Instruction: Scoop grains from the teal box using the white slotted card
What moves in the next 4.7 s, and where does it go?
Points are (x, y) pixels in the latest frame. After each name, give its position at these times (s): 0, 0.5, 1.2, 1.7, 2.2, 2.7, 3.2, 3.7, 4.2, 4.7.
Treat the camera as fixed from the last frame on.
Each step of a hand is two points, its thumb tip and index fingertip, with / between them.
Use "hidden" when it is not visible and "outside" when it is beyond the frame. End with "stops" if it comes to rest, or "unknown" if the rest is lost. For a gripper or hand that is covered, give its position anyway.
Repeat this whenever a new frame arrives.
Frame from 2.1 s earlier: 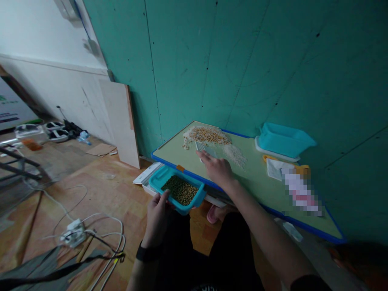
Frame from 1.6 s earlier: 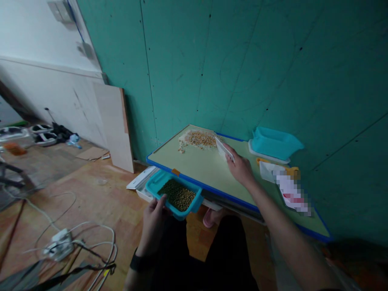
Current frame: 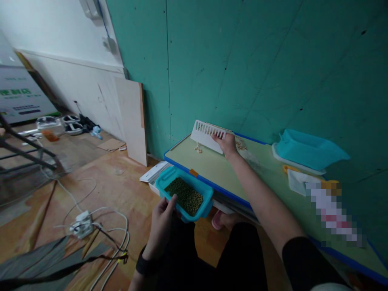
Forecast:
teal plastic box of beans: (184, 194) (181, 195) (182, 195) (182, 196) (182, 195) (182, 195) (184, 196) (191, 196) (190, 195) (173, 189)
white slotted card: (209, 137) (208, 140) (206, 141) (203, 142) (200, 144) (201, 146) (210, 149) (226, 163) (211, 169) (204, 153)
left hand: (179, 196)/(177, 207) (174, 197)/(173, 208) (175, 198)/(174, 208) (175, 198)/(174, 209) (175, 198)/(173, 209) (175, 198)/(173, 209) (176, 197)/(175, 207) (184, 195)/(181, 206) (181, 191)/(179, 200) (164, 187)/(162, 195)
right hand: (210, 135)/(213, 136) (212, 138)/(214, 139) (209, 139)/(212, 139) (207, 141)/(209, 140) (205, 143)/(207, 142) (206, 145)/(208, 143) (214, 151)/(215, 147) (231, 168)/(230, 168) (217, 175)/(216, 177) (209, 158)/(209, 159)

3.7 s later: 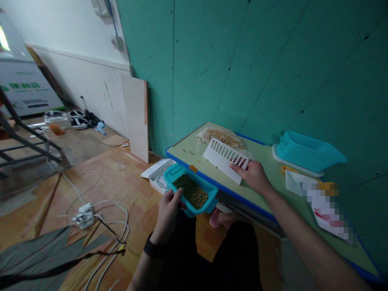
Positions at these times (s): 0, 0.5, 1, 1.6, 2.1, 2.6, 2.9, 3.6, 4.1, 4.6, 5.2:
teal plastic box of beans: (191, 189) (190, 188) (174, 182) (171, 180) (172, 181) (188, 202) stops
white slotted card: (226, 160) (211, 164) (204, 150) (200, 149) (196, 165) (175, 148) (180, 143) (194, 147) (208, 147) (233, 153) (231, 146)
left hand: (184, 188)/(181, 198) (182, 184)/(179, 193) (165, 179)/(163, 187) (162, 177)/(160, 186) (164, 178)/(162, 187) (177, 199)/(174, 209) (176, 202)/(174, 213) stops
right hand: (230, 165)/(230, 165) (216, 170)/(215, 173) (209, 155)/(210, 156) (205, 155)/(205, 153) (205, 168)/(202, 165) (188, 161)/(174, 147) (174, 149)/(168, 141) (182, 147)/(181, 140) (198, 151)/(195, 141) (236, 160)/(229, 146) (233, 147)/(231, 135)

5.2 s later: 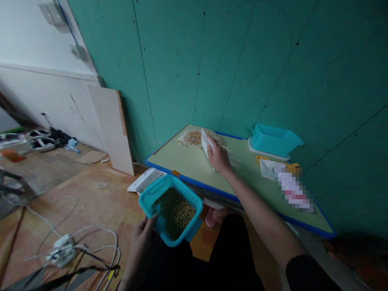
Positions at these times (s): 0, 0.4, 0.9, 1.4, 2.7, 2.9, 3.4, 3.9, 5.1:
teal plastic box of beans: (172, 209) (171, 209) (173, 209) (172, 210) (169, 201) stops
white slotted card: (207, 145) (215, 151) (223, 148) (212, 146) (200, 140) (198, 139) (192, 136) (189, 136) (187, 137)
left hand: (161, 213)/(159, 220) (159, 213)/(161, 217) (161, 212)/(163, 215) (161, 213)/(161, 220) (160, 203)/(159, 215) stops
right hand: (209, 147)/(207, 135) (217, 150)/(214, 139) (226, 147)/(226, 136) (214, 142)/(215, 132) (202, 140)/(205, 141) (200, 138)/(203, 138) (194, 135)/(197, 135) (191, 138)/(193, 135) (190, 140)/(192, 137)

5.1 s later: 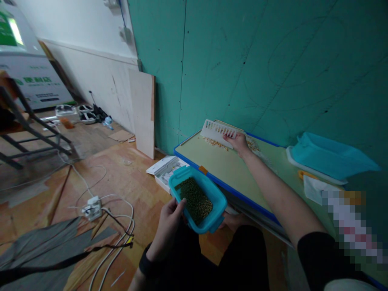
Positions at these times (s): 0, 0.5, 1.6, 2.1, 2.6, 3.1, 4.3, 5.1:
white slotted card: (219, 133) (219, 134) (219, 132) (219, 133) (215, 134) (214, 136) (218, 145) (212, 145)
right hand: (221, 136)/(224, 134) (222, 136)/(225, 134) (222, 135)/(225, 134) (221, 136)/(223, 134) (218, 136)/(220, 134) (220, 140)/(220, 138) (225, 150)/(225, 148) (216, 148)/(216, 147)

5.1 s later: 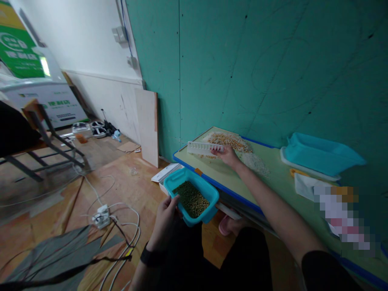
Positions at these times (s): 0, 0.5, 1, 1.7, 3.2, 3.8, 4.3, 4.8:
teal plastic box of beans: (191, 196) (189, 196) (187, 192) (194, 195) (198, 196) (200, 195) (192, 190) (184, 187)
white slotted card: (206, 149) (204, 149) (204, 150) (205, 152) (230, 164) (231, 180) (223, 172) (202, 161)
left hand: (181, 195)/(180, 203) (180, 194)/(179, 203) (178, 189)/(176, 198) (185, 193)/(184, 202) (188, 193)/(187, 202) (190, 192)/(189, 201) (183, 187)/(180, 197) (175, 184)/(173, 192)
right hand: (209, 152)/(211, 151) (208, 152)/(210, 152) (208, 154)/(209, 152) (208, 154)/(210, 153) (235, 168)/(236, 167) (237, 189)/(237, 187) (228, 180)/(227, 177) (208, 166)/(207, 164)

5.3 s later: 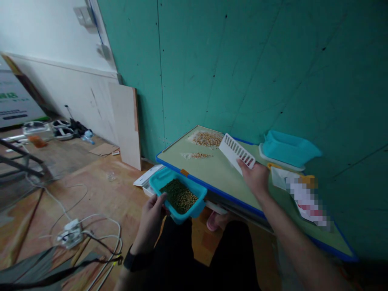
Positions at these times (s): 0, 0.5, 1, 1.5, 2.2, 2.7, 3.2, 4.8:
teal plastic box of beans: (178, 195) (187, 199) stops
white slotted card: (236, 154) (235, 153) (226, 153) (226, 157) (223, 158) (219, 160) (212, 162) (221, 161)
left hand: (169, 193)/(167, 201) (177, 199)/(176, 205) (178, 197)/(177, 204) (178, 197)/(177, 205) (179, 198)/(179, 205) (178, 196)/(178, 204) (177, 195)/(176, 202) (179, 199)/(179, 206)
right hand: (237, 161)/(238, 165) (238, 158)/(241, 163) (231, 158)/(233, 161) (230, 160)/(231, 160) (227, 160)/(228, 159) (224, 162)/(225, 160) (217, 166)/(218, 164) (226, 164)/(227, 162)

